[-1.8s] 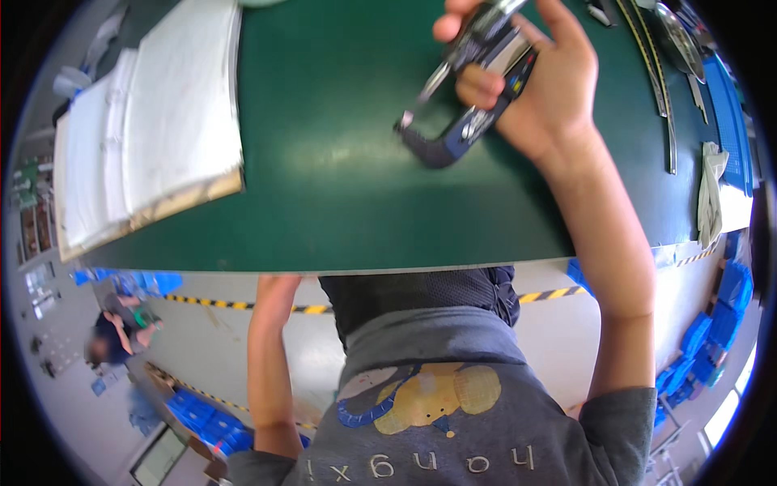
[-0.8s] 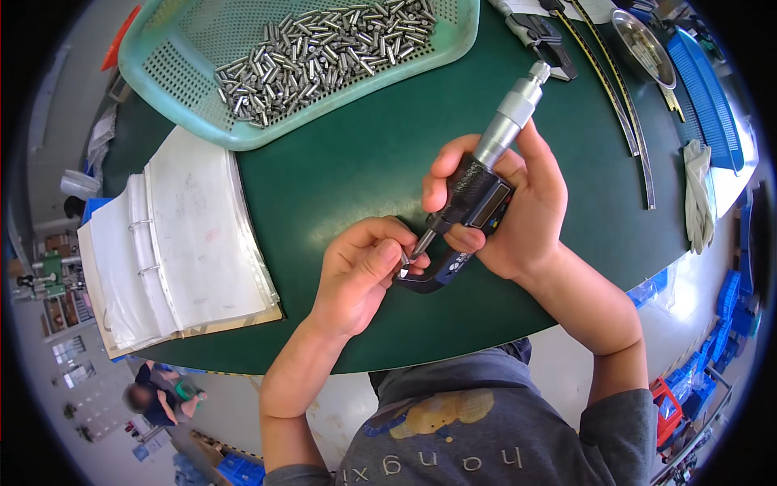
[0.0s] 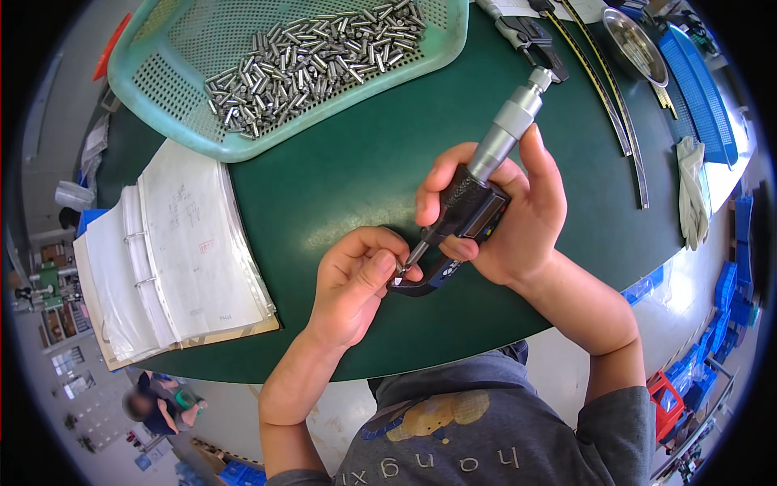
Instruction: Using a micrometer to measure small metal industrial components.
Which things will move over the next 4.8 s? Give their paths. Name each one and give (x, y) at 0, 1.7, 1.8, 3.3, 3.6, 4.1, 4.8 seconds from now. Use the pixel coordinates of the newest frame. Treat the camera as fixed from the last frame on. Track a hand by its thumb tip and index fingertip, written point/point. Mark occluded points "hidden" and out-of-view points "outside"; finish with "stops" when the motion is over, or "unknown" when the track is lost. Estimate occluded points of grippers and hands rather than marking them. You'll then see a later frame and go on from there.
black and silver digital micrometer: (470, 204) (462, 207) (462, 207) (448, 218) (448, 216) (452, 200) (461, 209)
left hand: (383, 256)/(399, 248) (385, 265)/(404, 266) (386, 266)/(405, 266) (358, 39)/(356, 29) (354, 41)/(352, 38) (350, 190)/(366, 181) (393, 284)/(392, 269)
right hand: (543, 121)/(439, 182) (514, 121)/(428, 185) (514, 121)/(428, 187) (500, 129)/(404, 199) (501, 128)/(407, 197) (502, 119)/(422, 180) (498, 122)/(431, 187)

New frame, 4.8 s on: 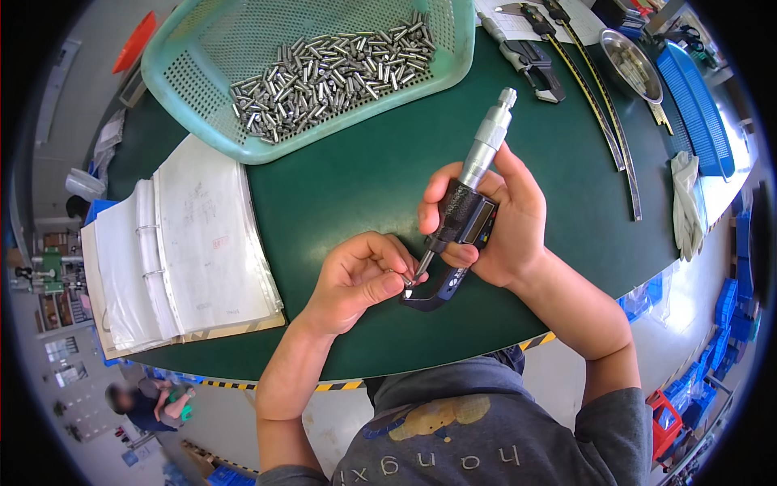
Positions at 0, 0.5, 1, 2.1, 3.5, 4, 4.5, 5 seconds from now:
black and silver digital micrometer: (464, 214) (461, 217) (459, 215) (460, 217) (459, 223) (458, 218) (448, 227) (440, 230)
left hand: (399, 282)/(398, 270) (402, 290)/(403, 274) (396, 284)/(408, 266) (394, 277)/(406, 274) (397, 280)/(411, 273) (383, 268)/(398, 256) (322, 70)/(320, 60) (378, 71)/(374, 65)
right hand: (499, 137)/(437, 193) (498, 138)/(431, 200) (503, 131)/(430, 204) (509, 136)/(429, 200) (503, 135)/(427, 211) (499, 135)/(423, 203) (494, 148)/(414, 211) (475, 159)/(397, 222)

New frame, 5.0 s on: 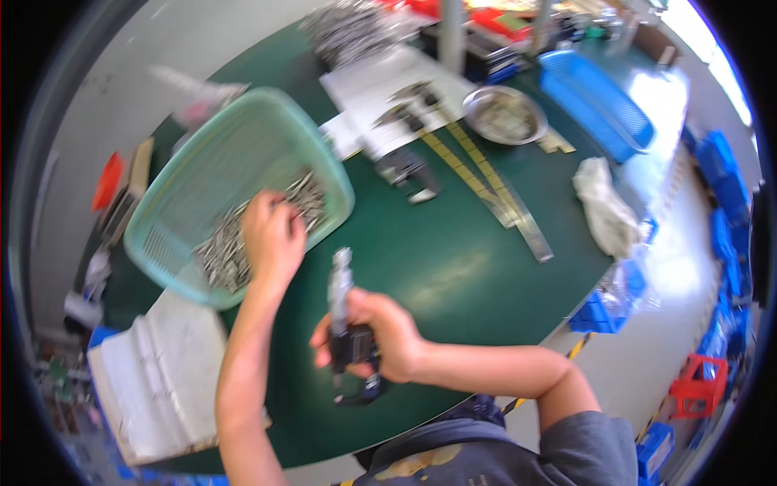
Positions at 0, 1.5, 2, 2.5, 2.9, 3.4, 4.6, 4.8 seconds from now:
black and silver digital micrometer: (350, 340) (376, 319) (370, 323) (365, 321) (368, 320) (367, 323) (361, 324) (360, 328)
small steel pin: hidden (345, 365) (348, 368) (341, 371) (349, 376) (352, 379) hidden hidden
left hand: (297, 217)/(292, 215) (330, 363)/(343, 356) (334, 365)/(347, 359) (329, 373)/(343, 358) (335, 371)/(346, 364) (337, 373)/(352, 366) (294, 231)/(287, 220) (294, 229)/(285, 218)
right hand: (359, 284)/(321, 340) (399, 253)/(350, 307) (402, 253)/(348, 314) (393, 251)/(340, 314) (392, 250)/(342, 311) (385, 252)/(345, 318) (380, 256)/(336, 315) (380, 260)/(334, 318)

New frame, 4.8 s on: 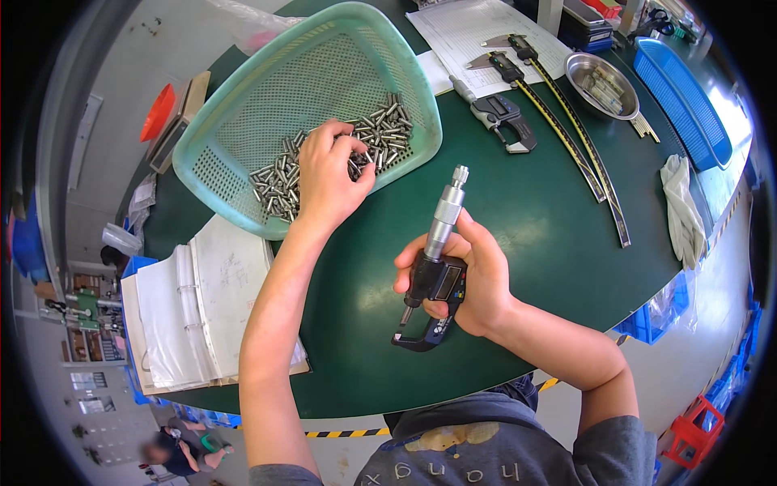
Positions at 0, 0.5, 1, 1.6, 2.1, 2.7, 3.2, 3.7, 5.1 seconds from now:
black and silver digital micrometer: (433, 277) (450, 263) (450, 267) (449, 268) (439, 274) stops
small steel pin: hidden (388, 299) (403, 322) (406, 324) (398, 326) (406, 333) (402, 326) (392, 311) hidden
left hand: (366, 161)/(357, 148) (377, 300)/(378, 285) (393, 324)/(396, 312) (398, 328)/(401, 311) (390, 328)/(398, 308) (394, 323)/(404, 314) (390, 321)/(406, 311) (377, 297)/(385, 292) (385, 324)/(395, 311)
right hand: (467, 204)/(406, 263) (487, 192)/(424, 243) (484, 197)/(425, 251) (490, 192)/(424, 255) (477, 196)/(412, 262) (480, 196)/(415, 260) (472, 197)/(415, 262) (480, 198)/(415, 255) (479, 197)/(413, 257)

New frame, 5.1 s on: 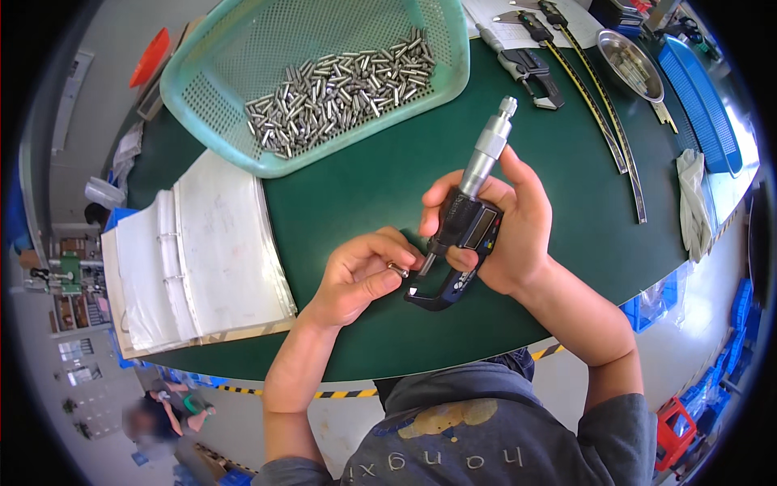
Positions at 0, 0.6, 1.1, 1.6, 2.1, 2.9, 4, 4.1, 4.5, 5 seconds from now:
small steel pin: (397, 270) (417, 302) (420, 305) (407, 292) (416, 296) (408, 284) hidden hidden hidden hidden
small steel pin: hidden hidden hidden hidden hidden hidden hidden hidden (397, 250) (415, 281)
left hand: (394, 277)/(406, 263) (410, 308)/(409, 297) (413, 312)/(414, 293) (397, 293)/(404, 277) (404, 289)/(417, 279) (393, 277)/(413, 261) (384, 105)/(386, 94) (383, 121)/(383, 112) (388, 251)/(400, 233) (407, 280)/(422, 263)
right hand: (513, 145)/(434, 201) (499, 153)/(435, 216) (501, 152)/(431, 223) (500, 147)/(428, 215) (502, 155)/(434, 212) (493, 146)/(426, 213) unknown

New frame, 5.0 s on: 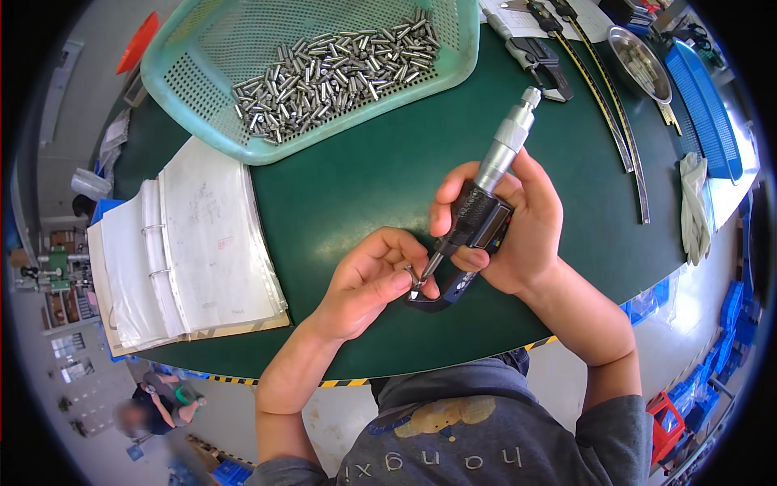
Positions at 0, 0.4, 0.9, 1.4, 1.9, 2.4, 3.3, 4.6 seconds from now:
left hand: (404, 276)/(420, 257) (407, 279)/(424, 262) (397, 277)/(418, 257) (398, 271)/(418, 261) (402, 274)/(424, 260) (398, 278)/(411, 256) (361, 100)/(371, 90) (292, 147)/(293, 137)
right hand: (519, 141)/(449, 191) (528, 134)/(451, 197) (518, 137)/(434, 200) (509, 140)/(436, 197) (507, 133)/(436, 202) (507, 137)/(432, 199) (523, 140)/(436, 191) (521, 150)/(442, 196)

